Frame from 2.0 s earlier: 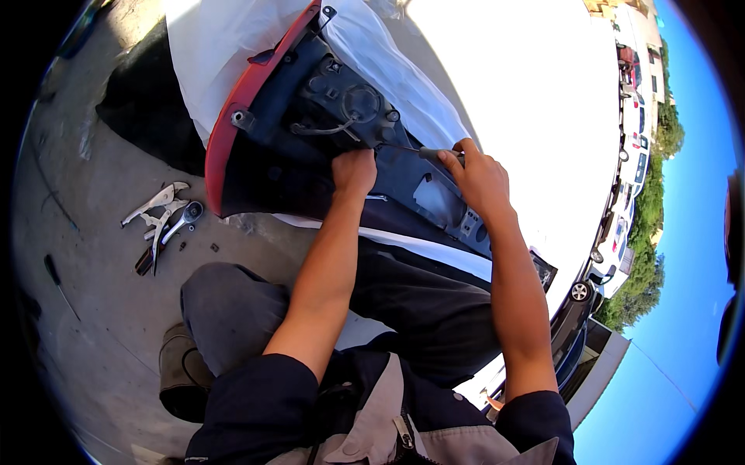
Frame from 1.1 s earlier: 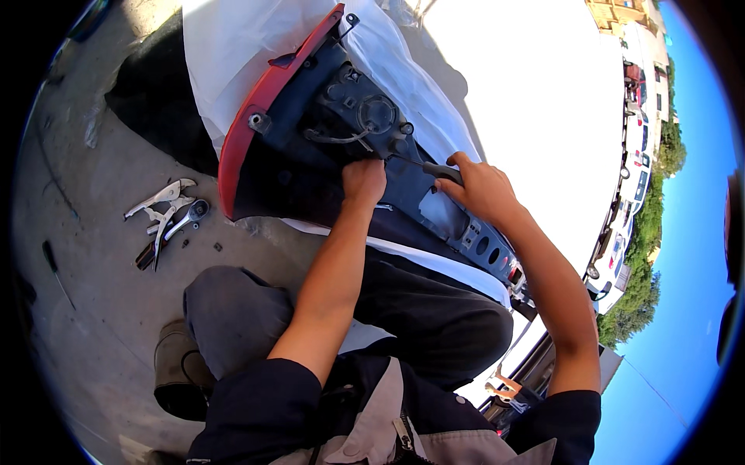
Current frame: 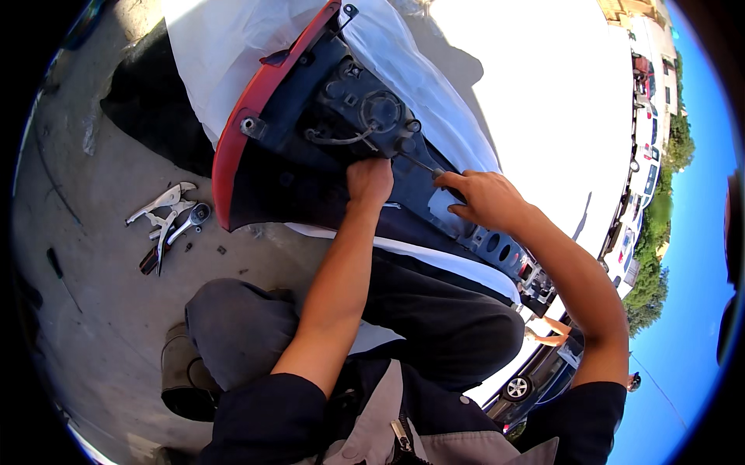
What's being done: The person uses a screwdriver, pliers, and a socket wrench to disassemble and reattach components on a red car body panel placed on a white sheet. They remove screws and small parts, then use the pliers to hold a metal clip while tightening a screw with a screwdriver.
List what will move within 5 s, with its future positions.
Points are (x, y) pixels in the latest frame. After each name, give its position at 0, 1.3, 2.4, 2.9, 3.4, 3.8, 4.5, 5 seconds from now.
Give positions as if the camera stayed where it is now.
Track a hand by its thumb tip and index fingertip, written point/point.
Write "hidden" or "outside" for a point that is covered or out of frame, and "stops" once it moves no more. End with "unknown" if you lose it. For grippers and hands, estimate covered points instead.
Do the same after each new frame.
gray-handled screwdriver: (438, 176) (409, 139) (434, 158) (447, 160) (438, 37) (386, 11) (380, 16) (373, 25)
red car bumper panel with black backing: (346, 142) (320, 134) (323, 155) (327, 144) (351, 131) (325, 142) (329, 143) (332, 140)
left hand: (384, 161)/(383, 167) (364, 153)/(357, 156) (381, 163)/(373, 171) (383, 166)/(375, 164) (358, 129)/(352, 125) (268, 89)/(243, 69) (267, 90)/(244, 77) (278, 98)/(259, 59)
right hand: (458, 195)/(452, 184) (417, 150)/(413, 141) (475, 148)/(455, 163) (488, 146)/(468, 159) (510, 11)/(473, 24) outside outside outside

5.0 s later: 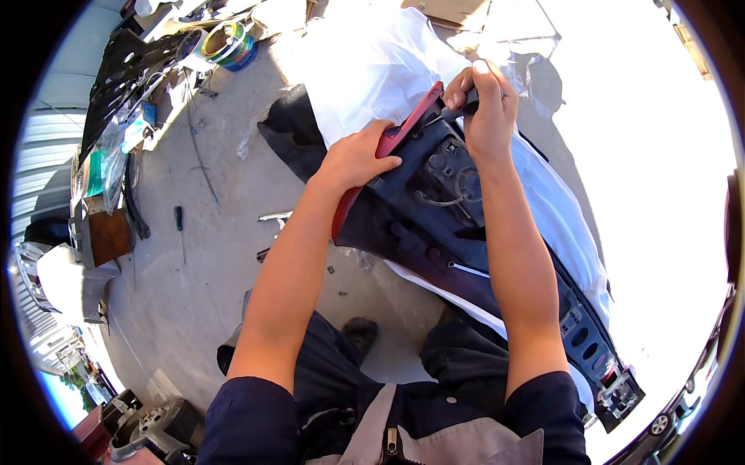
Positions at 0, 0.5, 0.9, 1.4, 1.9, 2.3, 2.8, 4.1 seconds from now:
gray-handled screwdriver: (451, 113) (450, 114) (440, 113) (436, 116) (448, 120) (425, 111) (414, 103) (469, 130)
red car bumper panel with black backing: (436, 203) (439, 205) (443, 206) (430, 207) (425, 207) (425, 203) (419, 209) (453, 209)
left hand: (397, 162)/(387, 128) (386, 157)/(391, 128) (390, 156)/(395, 127) (391, 158)/(394, 132) (393, 159)/(396, 133) (394, 158)/(397, 132) (393, 159)/(394, 134) (403, 145)/(397, 124)
right hand: (477, 67)/(465, 91) (476, 68)/(463, 95) (464, 71)/(444, 91) (467, 66)/(439, 86) (500, 80)/(465, 87) (449, 56)/(426, 81) (417, 58)/(405, 85) (485, 79)/(478, 102)

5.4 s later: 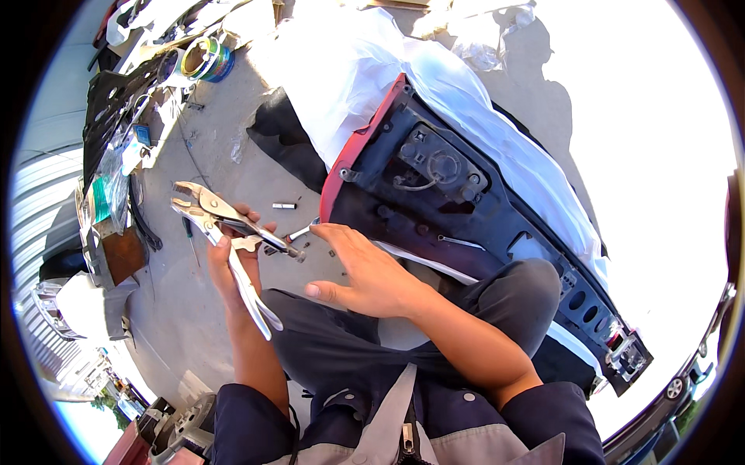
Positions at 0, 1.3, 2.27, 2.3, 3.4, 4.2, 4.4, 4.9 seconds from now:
silver locking pliers: (227, 223) (417, 141) (417, 146) (414, 147) (408, 144) (403, 148) (398, 145) (383, 156)
left hand: (226, 240)/(225, 200) (392, 142)/(397, 122) (384, 148)/(392, 125) (383, 150)/(392, 127) (390, 138)/(390, 119) (382, 143)/(397, 120) (399, 149)/(419, 133) (432, 137)/(411, 112)
right hand: (311, 292)/(320, 236) (450, 176)/(419, 122) (453, 159)/(409, 111) (453, 162)/(410, 114) (457, 95)/(445, 83) (452, 84)/(440, 86) (443, 80)/(434, 83) (443, 68)/(436, 79)

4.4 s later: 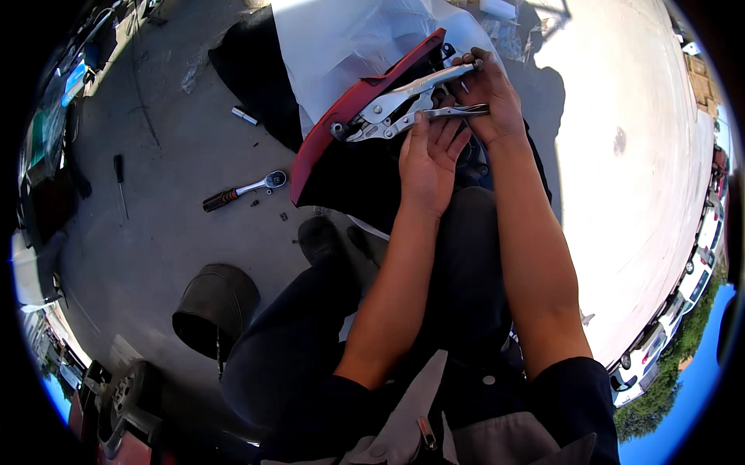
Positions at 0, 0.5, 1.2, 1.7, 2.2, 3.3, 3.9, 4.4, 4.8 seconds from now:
silver locking pliers: (398, 107) (376, 117) (366, 121) (381, 117) (380, 116) (379, 122) (398, 105) (396, 109) (409, 114)
left hand: (420, 114)/(441, 102) (451, 110)/(437, 75) (449, 107)/(438, 74) (448, 100)/(440, 73) (443, 91)/(438, 76) (435, 84)/(431, 72) (446, 98)/(449, 88) (424, 82)/(437, 70) (458, 130)/(480, 153)
right hand: (491, 56)/(476, 55) (494, 44)/(477, 52) (508, 48)/(482, 57) (519, 50)/(489, 54) (502, 36)/(487, 56) (487, 31)/(476, 52) (464, 64)/(461, 55) (456, 66)/(451, 64) (473, 76)/(472, 76)

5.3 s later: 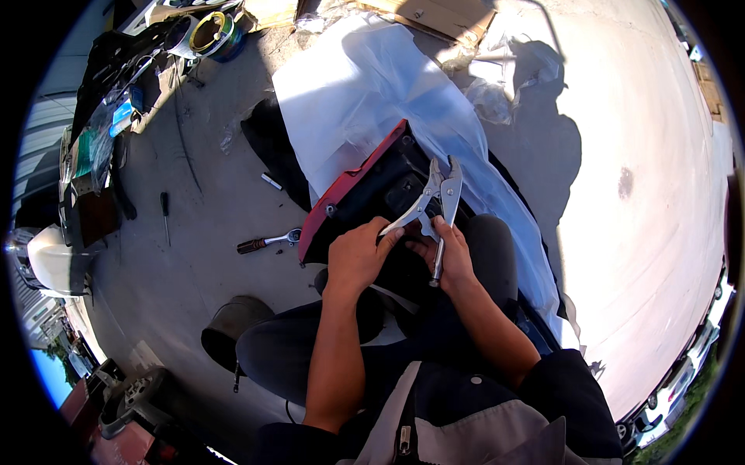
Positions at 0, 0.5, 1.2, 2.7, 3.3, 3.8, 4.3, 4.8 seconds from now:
silver locking pliers: (438, 203) (429, 200) (438, 138) (427, 138) stops
red car bumper panel with black backing: (390, 203) (390, 203) (398, 234) (398, 234) (390, 229) stops
left hand: (399, 232)/(389, 230) (390, 224)/(379, 220) (348, 158)/(345, 157) (356, 156)/(350, 158) (457, 139)/(458, 137) (458, 134)/(458, 134) stops
right hand: (440, 217)/(424, 213) (431, 219)/(409, 203) (458, 150)/(442, 137) (440, 142)/(445, 131) (468, 129)/(471, 122) (471, 131)/(465, 118) (470, 134)/(461, 119) (469, 129)/(469, 120)

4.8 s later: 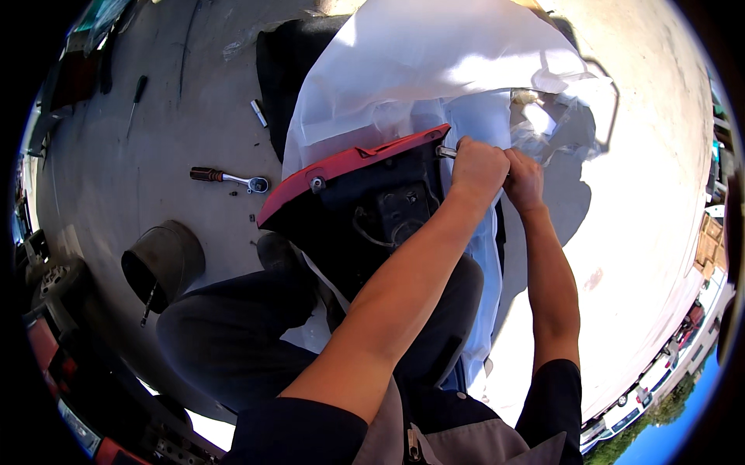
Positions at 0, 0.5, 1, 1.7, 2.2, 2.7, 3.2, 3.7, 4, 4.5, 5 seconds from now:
silver locking pliers: (449, 152) (449, 151) (455, 151) (482, 158) (481, 161) (485, 160) (591, 156) (186, 167) (208, 213) (191, 224) (191, 224)
left hand: (489, 167)/(488, 167) (488, 167)/(488, 167) (492, 167)/(490, 167) (496, 204)/(489, 189) (518, 170)/(515, 163) (503, 169)/(498, 172) (539, 171)/(529, 153) (183, 189)/(185, 196) (213, 229)/(212, 236) (150, 262)/(149, 260) (163, 298)/(161, 294)
right hand: (497, 167)/(503, 159) (497, 168)/(501, 156) (499, 166)/(504, 157) (515, 172)/(518, 163) (527, 173)/(523, 164) (529, 166)/(528, 164) (550, 203)/(552, 188) (420, 279)/(423, 267) (364, 276)/(361, 264) (335, 292)/(331, 276) (304, 298)/(302, 281)

